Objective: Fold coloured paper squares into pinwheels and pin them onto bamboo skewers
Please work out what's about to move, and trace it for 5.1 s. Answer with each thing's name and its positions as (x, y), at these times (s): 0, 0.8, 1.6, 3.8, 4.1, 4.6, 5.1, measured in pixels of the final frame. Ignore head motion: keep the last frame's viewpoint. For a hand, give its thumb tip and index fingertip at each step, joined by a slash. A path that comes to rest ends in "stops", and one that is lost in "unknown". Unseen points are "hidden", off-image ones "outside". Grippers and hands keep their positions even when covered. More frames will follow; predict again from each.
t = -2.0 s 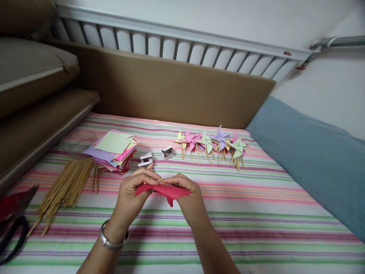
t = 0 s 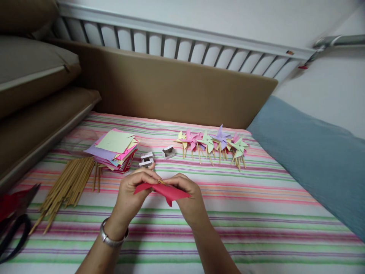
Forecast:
red paper pinwheel on a bamboo skewer: (165, 191) (164, 186) (146, 170) (199, 144) stops
left hand: (158, 184)/(159, 185) (160, 182)/(157, 176) (149, 173)/(143, 167) (137, 163)/(135, 153) (36, 165)/(26, 158) outside outside

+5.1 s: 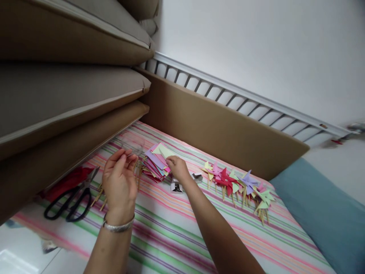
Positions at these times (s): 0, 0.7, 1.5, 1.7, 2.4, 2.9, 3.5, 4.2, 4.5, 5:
light green pinwheel paper: (164, 151) (187, 186) (197, 195) (195, 194) (195, 188) (194, 187) (193, 191) (189, 189) (195, 192) (198, 195)
left hand: (127, 156)/(123, 153) (184, 177)/(188, 174) (193, 191)/(194, 186) (191, 189)/(192, 185) (192, 189)/(192, 178) (193, 189)/(192, 179) (194, 193)/(191, 186) (189, 191)/(187, 185) (198, 196)/(194, 193) (201, 198)/(199, 198)
right hand: (168, 160)/(164, 161) (201, 200)/(195, 193) (209, 199)/(209, 190) (208, 200)/(209, 191) (204, 203)/(204, 193) (200, 201)/(203, 191) (205, 203)/(205, 191) (190, 208)/(186, 205) (197, 203)/(195, 203) (200, 200)/(198, 202)

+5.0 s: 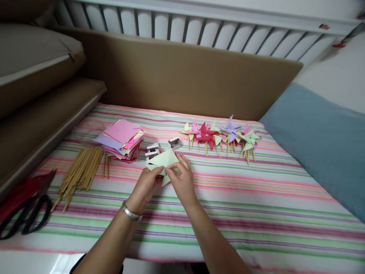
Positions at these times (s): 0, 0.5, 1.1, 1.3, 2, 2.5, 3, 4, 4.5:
light green pinwheel paper: (164, 164) (164, 166) (169, 170) (168, 170) (151, 162) (160, 164) (162, 167) (171, 181) (169, 169)
left hand: (166, 165)/(166, 166) (166, 170)/(165, 166) (169, 172)/(169, 170) (169, 170)/(168, 169) (152, 162)/(152, 160) (162, 168)/(161, 166) (165, 173)/(164, 172) unknown
right hand: (169, 168)/(168, 169) (169, 170)/(175, 155) (170, 171)/(176, 153) (170, 169)/(177, 153) (165, 177)/(157, 174) (165, 173)/(164, 175) (166, 174)/(165, 176) (170, 182)/(169, 160) (170, 168)/(176, 156)

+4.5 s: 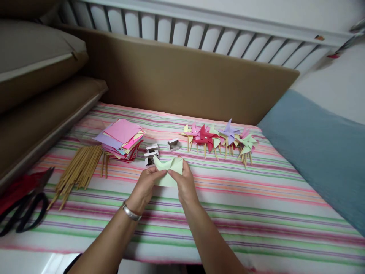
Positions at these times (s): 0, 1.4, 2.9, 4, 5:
light green pinwheel paper: (168, 170) (160, 170) (169, 179) (150, 163) (160, 169)
left hand: (169, 171)/(169, 168) (165, 170)/(164, 169) (168, 177)/(165, 171) (153, 163)/(153, 161) (165, 171)/(166, 168)
right hand: (169, 169)/(175, 158) (165, 173)/(164, 175) (170, 178)/(168, 162) (165, 178)/(159, 175) (166, 173)/(165, 175)

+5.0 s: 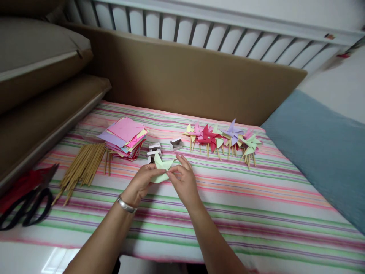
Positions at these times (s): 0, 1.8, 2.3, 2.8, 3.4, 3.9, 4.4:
light green pinwheel paper: (163, 168) (197, 263) (160, 215) (125, 154) (129, 151) (137, 156) (154, 162)
left hand: (168, 170)/(169, 167) outside/(198, 261) (154, 226)/(163, 214) (126, 156)/(131, 150) (130, 153)/(134, 148) (140, 157)/(141, 153) (156, 163)/(158, 160)
right hand: (169, 172)/(168, 174) (155, 160)/(154, 161) unknown

